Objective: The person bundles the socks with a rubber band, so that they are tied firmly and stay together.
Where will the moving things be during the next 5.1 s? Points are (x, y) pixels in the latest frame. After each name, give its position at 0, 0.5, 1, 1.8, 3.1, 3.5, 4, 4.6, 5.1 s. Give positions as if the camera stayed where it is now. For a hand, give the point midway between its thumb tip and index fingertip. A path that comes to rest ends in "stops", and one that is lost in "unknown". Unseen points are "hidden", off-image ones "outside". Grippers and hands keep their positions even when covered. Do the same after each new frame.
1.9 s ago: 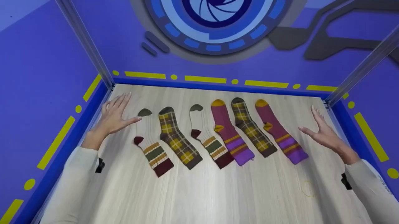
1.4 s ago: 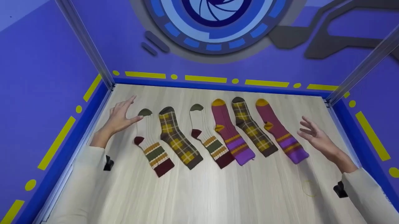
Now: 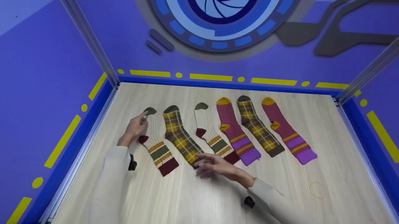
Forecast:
cream sock with green and orange stripes: (155, 143) (155, 143) (155, 146) (159, 162) (188, 181) (213, 190) stops
left hand: (150, 119) (150, 115) (153, 118) (148, 134) (168, 155) (185, 173) (182, 176) (182, 170) (191, 131)
right hand: (200, 162) (183, 163) (178, 168) (185, 183) (221, 185) (249, 181) (258, 181) (260, 176) (249, 164)

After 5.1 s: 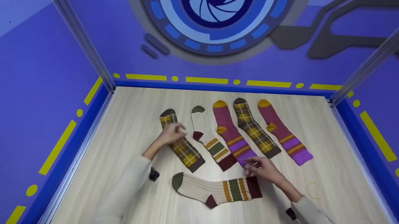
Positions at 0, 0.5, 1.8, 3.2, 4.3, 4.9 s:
cream sock with green and orange stripes: (209, 138) (209, 138) (207, 142) (210, 144) (214, 149) (216, 158)
left hand: (188, 134) (197, 113) (197, 117) (194, 123) (192, 130) (190, 141)
right hand: (246, 166) (234, 160) (236, 163) (241, 161) (255, 158) (262, 163)

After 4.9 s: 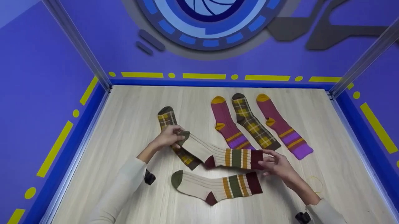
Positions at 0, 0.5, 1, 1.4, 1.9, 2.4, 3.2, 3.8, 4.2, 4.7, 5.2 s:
cream sock with green and orange stripes: (215, 155) (215, 169) (214, 184) stops
brown and yellow plaid sock: (180, 150) (180, 150) (180, 150) (180, 150) (180, 150) (180, 150) (180, 150) (180, 150) (172, 136) (173, 134) (176, 139)
left hand: (188, 138) (186, 155) (182, 174) (179, 178) (177, 180) (181, 178) (170, 141) (164, 110) (168, 113) (168, 115) (168, 121)
right hand: (261, 158) (262, 167) (259, 179) (258, 183) (256, 180) (259, 177) (244, 162) (213, 157) (202, 158) (200, 159) (206, 150)

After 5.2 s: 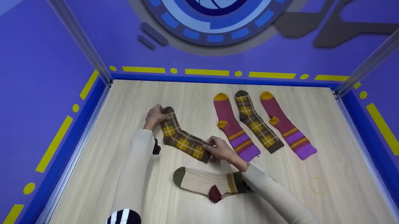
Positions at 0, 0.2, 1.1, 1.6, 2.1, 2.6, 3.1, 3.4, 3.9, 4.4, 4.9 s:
brown and yellow plaid sock: (179, 139) (185, 142) (194, 145) (198, 151) (199, 151) (207, 151) (216, 162) (220, 176) (219, 183) (216, 180) (215, 175)
left hand: (169, 117) (171, 122) (169, 131) (168, 139) (169, 137) (174, 137) (180, 151) (184, 165) (182, 174) (182, 168) (182, 156)
right hand: (208, 148) (214, 144) (230, 145) (236, 149) (238, 147) (249, 148) (264, 158) (267, 170) (262, 176) (259, 177) (258, 177)

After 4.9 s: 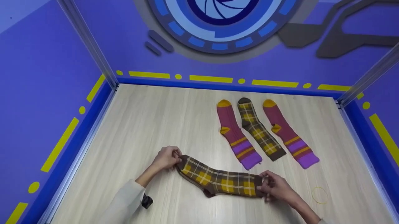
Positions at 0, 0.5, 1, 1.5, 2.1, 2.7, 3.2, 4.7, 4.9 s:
brown and yellow plaid sock: (257, 130) (257, 130) (257, 130) (258, 130) (260, 137) (265, 146) (265, 148) (265, 143) (262, 144)
left hand: (183, 161) (188, 148) (222, 128) (249, 122) (252, 132) (251, 117) (252, 115) (251, 114) (247, 117)
right hand: (259, 184) (264, 183) (277, 170) (283, 160) (289, 168) (296, 173) (291, 174) (303, 168) (302, 167)

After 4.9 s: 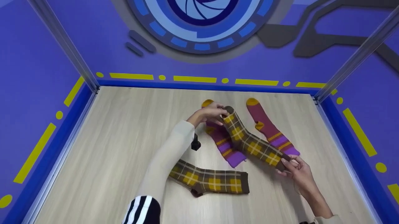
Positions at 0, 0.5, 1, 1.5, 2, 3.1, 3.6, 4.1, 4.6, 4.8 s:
brown and yellow plaid sock: (246, 142) (238, 140) (227, 148) (218, 156) (207, 177) stops
left hand: (231, 116) (218, 114) (201, 123) (189, 134) (175, 156) (169, 165) (171, 163) (195, 131) (214, 129) (211, 131)
right hand: (284, 161) (278, 162) (271, 164) (263, 168) (250, 182) (247, 175) (247, 174) (252, 162) (246, 157) (245, 158)

